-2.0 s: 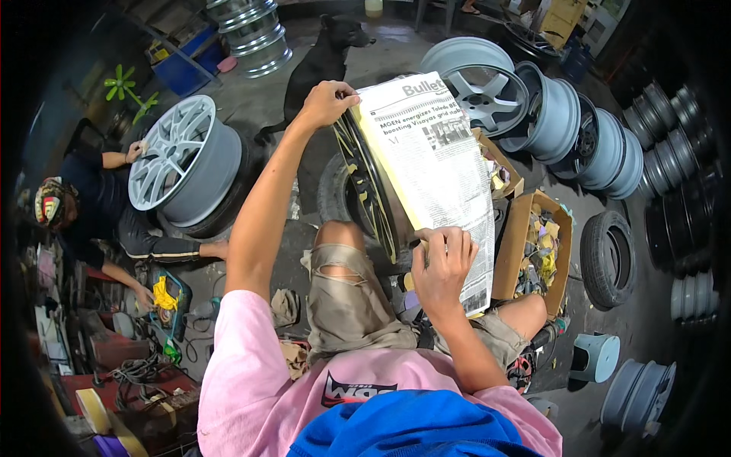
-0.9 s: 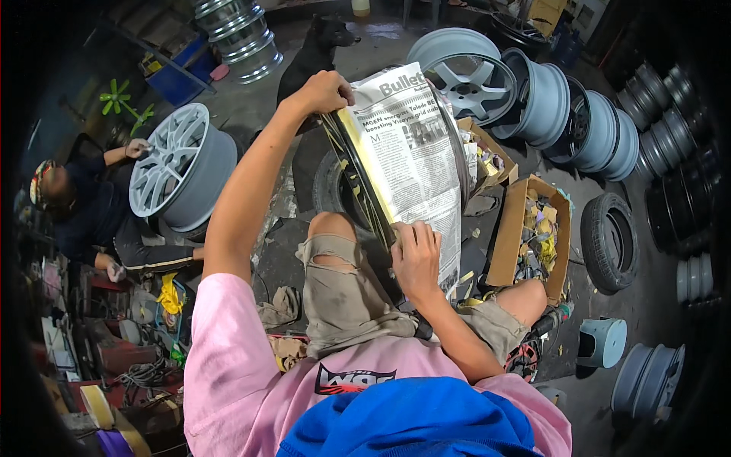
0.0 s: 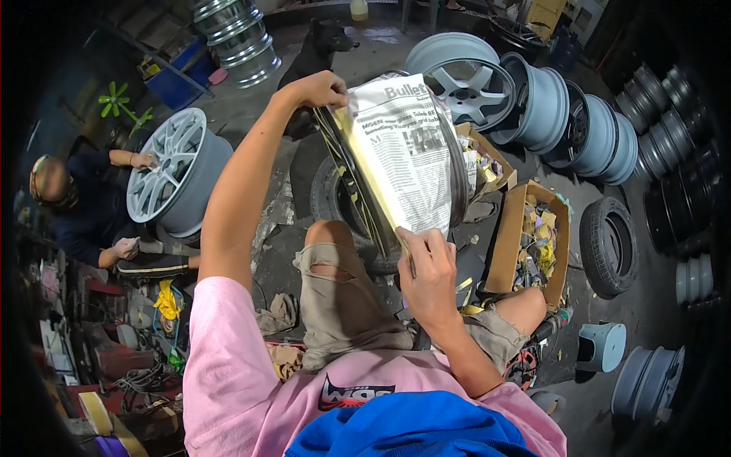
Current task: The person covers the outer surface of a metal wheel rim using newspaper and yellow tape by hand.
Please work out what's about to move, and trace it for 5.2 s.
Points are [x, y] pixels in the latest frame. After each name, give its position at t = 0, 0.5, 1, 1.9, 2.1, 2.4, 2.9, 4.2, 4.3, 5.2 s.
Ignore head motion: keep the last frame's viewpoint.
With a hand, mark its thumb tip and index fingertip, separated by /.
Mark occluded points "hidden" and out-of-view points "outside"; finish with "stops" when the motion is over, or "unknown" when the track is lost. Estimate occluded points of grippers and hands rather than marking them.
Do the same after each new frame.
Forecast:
Bulletin newspaper sheet with yellow tape edge: [402, 162] [406, 169] [407, 174] [410, 182] [414, 181] [408, 181] [401, 183] [372, 172] stops
left hand: [342, 105]/[338, 102] [344, 105]/[342, 98] [340, 111]/[335, 103] [341, 126]/[331, 114] [353, 125]/[352, 114] [401, 128]/[406, 94] [407, 120]/[405, 86] [402, 120]/[401, 86] [405, 122]/[403, 86] [318, 72]/[301, 67]
right hand: [407, 257]/[404, 231] [402, 255]/[398, 231] [403, 256]/[396, 235] [396, 249]/[389, 230] [397, 253]/[392, 234] [422, 269]/[432, 264] [410, 287]/[408, 288] [378, 252]/[380, 255] [377, 250]/[379, 253] [433, 264]/[436, 266]

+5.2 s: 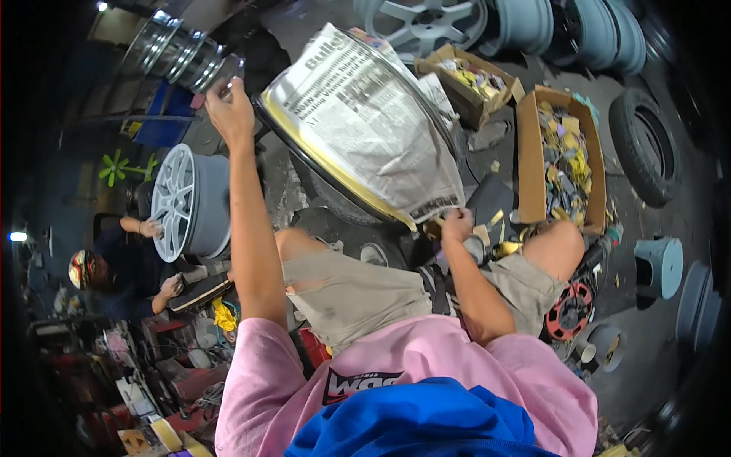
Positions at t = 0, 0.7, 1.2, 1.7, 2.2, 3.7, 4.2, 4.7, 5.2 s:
Bulletin newspaper sheet with yellow tape edge: [365, 131] [352, 123] stops
yellow masking tape roll with red core: hidden hidden hidden [526, 288] [523, 288] [395, 235] [351, 238] [265, 188] [222, 125]
left hand: [237, 78]/[224, 81] [253, 107]/[266, 104] [233, 126]/[264, 117] [188, 146]/[218, 133] [233, 163]/[260, 171] [391, 276]/[394, 242] [370, 245]/[373, 229] [270, 188]/[282, 165] [262, 117]/[256, 98]
right hand: [454, 206]/[458, 207] [552, 169]/[545, 170] [537, 257]/[527, 262] [537, 283]/[539, 281] [526, 299]/[529, 294] [462, 223]/[458, 207] [420, 229]/[423, 216] [332, 70]/[348, 59] [281, 86]/[295, 75]

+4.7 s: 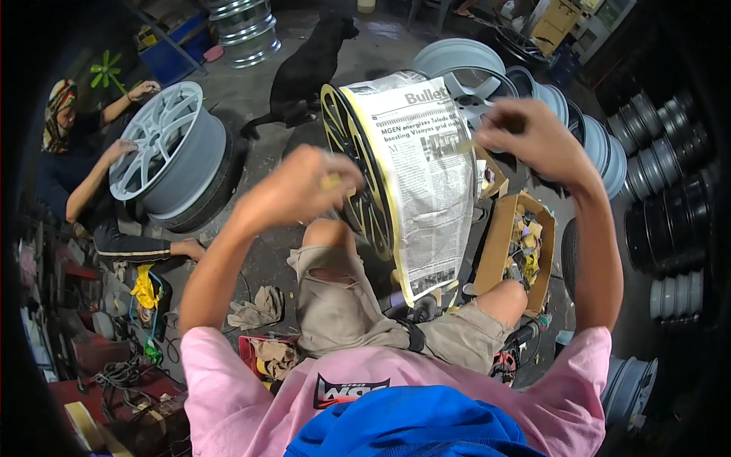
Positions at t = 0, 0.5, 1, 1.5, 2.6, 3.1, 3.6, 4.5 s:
yellow masking tape roll with red core: [333, 183] [302, 93] [325, 88] [329, 84] [378, 90] [362, 87] [349, 84] [359, 64]
left hand: [345, 187]/[364, 171] [351, 115]/[351, 93] [369, 119]/[357, 109] [374, 119]/[363, 105] [393, 89]/[392, 41] [389, 142]/[382, 152] [382, 105]/[396, 81] [410, 77]/[402, 68]
right hand: [484, 139]/[489, 136] [366, 96]/[378, 95] [374, 100]/[377, 99] [391, 102]/[392, 97] [412, 61]/[412, 61] [447, 46]/[450, 45] [418, 82]/[433, 75] [429, 78]/[432, 93]

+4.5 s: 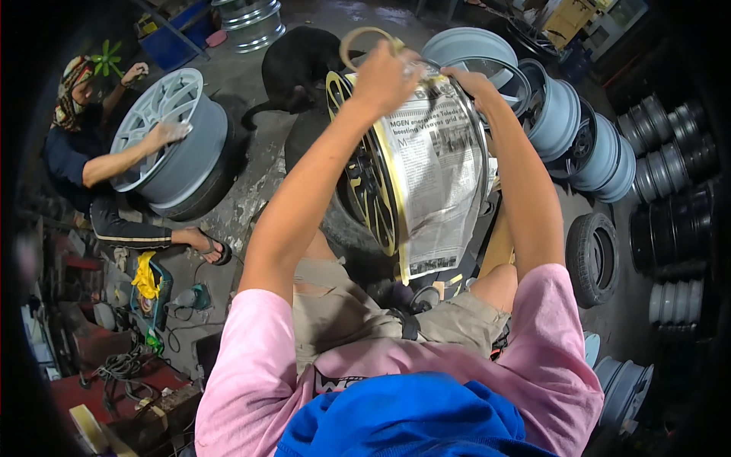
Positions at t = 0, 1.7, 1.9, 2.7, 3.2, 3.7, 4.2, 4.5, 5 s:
chrome wheel rim with black and yellow face: [405, 166] [434, 177] [449, 215] [397, 161] [400, 158] [407, 161] stops
Bulletin newspaper sheet with yellow tape edge: [436, 174] [461, 194] [491, 210] [415, 154] [419, 147] [416, 148] [412, 153] [408, 149] [404, 149]
yellow masking tape roll with red core: [368, 51] [334, 110] [329, 112] [316, 116] [308, 119] hidden hidden hidden [288, 109]
left hand: [421, 67]/[413, 57] [345, 69]/[364, 82] [359, 67]/[403, 86] [323, 89]/[341, 117] [355, 91]/[353, 98] [349, 94]/[349, 102] [345, 92]/[343, 102] [348, 93]/[348, 103] [338, 85]/[314, 79]
right hand: [441, 68]/[443, 84] [513, 245]/[513, 228] [559, 242]/[531, 246] [458, 83]/[459, 104] [483, 109]/[486, 114] [401, 226]/[401, 236] [400, 238]/[398, 246] [390, 228]/[390, 235] [386, 239]/[397, 253]

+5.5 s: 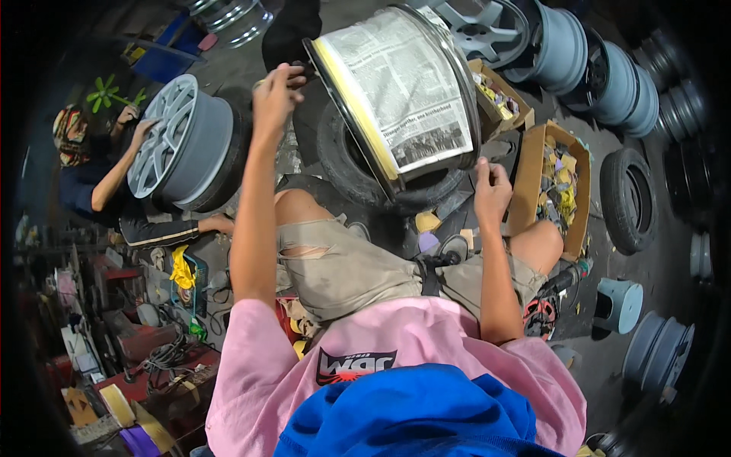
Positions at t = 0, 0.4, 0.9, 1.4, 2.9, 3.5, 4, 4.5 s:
chrome wheel rim with black and yellow face: [392, 101] [404, 95] [405, 99] [443, 129] [393, 114] stops
Bulletin newspaper sheet with yellow tape edge: [394, 91] [409, 89] [409, 96] [455, 124] [362, 40] stops
folded newspaper sheet: hidden hidden hidden hidden hidden [488, 386] [488, 386] [495, 342]
crumpled newspaper sheet with crossword: hidden hidden hidden hidden hidden [485, 399] [485, 399] [472, 373]
left hand: [284, 66]/[300, 69] [307, 39]/[332, 54] [306, 40]/[335, 46] [324, 30]/[363, 44] [291, 66]/[289, 47] [420, 227]/[430, 218] [443, 233]/[446, 226] [510, 245]/[508, 237]
right hand: [482, 161]/[480, 171] [480, 133]/[480, 142] [481, 140]/[470, 141] [532, 189]/[514, 183] [574, 169]/[563, 168] [437, 362]/[440, 363] [451, 386]/[457, 380] [507, 342]/[513, 343]

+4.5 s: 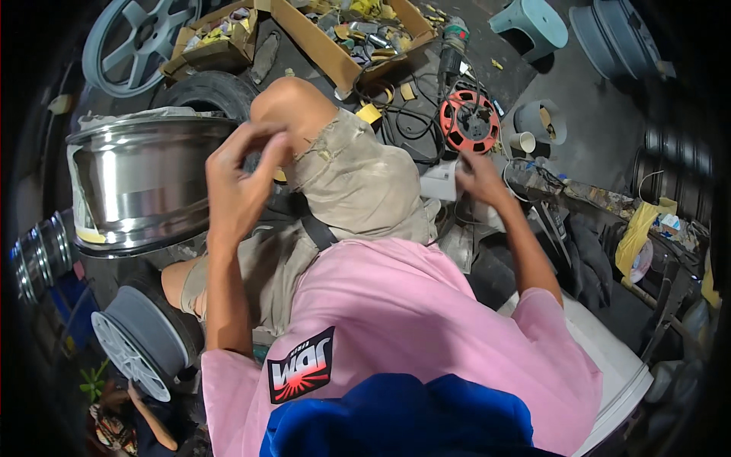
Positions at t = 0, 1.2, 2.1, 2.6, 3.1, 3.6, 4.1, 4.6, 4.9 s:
folded newspaper sheet: [445, 183] [460, 103] [531, 154] [513, 119] [360, 85] [196, 252] [199, 341] [271, 332] [266, 339]
crumpled newspaper sheet with crossword: [457, 228] [492, 156] [443, 138] [402, 111] stops
left hand: [285, 140]/[283, 133] [423, 106]/[422, 96] [456, 226]/[449, 204] [427, 131]/[435, 124] [277, 136]/[266, 124] [141, 326]/[148, 331] [154, 411]/[161, 420] [204, 358]/[205, 359] [206, 374]/[215, 367]
right hand: [457, 170]/[464, 163] [450, 251]/[459, 247] [571, 172]/[575, 163] [588, 148]/[597, 137] [516, 71]/[511, 54] [347, 116]/[348, 110] [329, 138]/[330, 135] [322, 113]/[327, 111] [321, 95]/[325, 98]

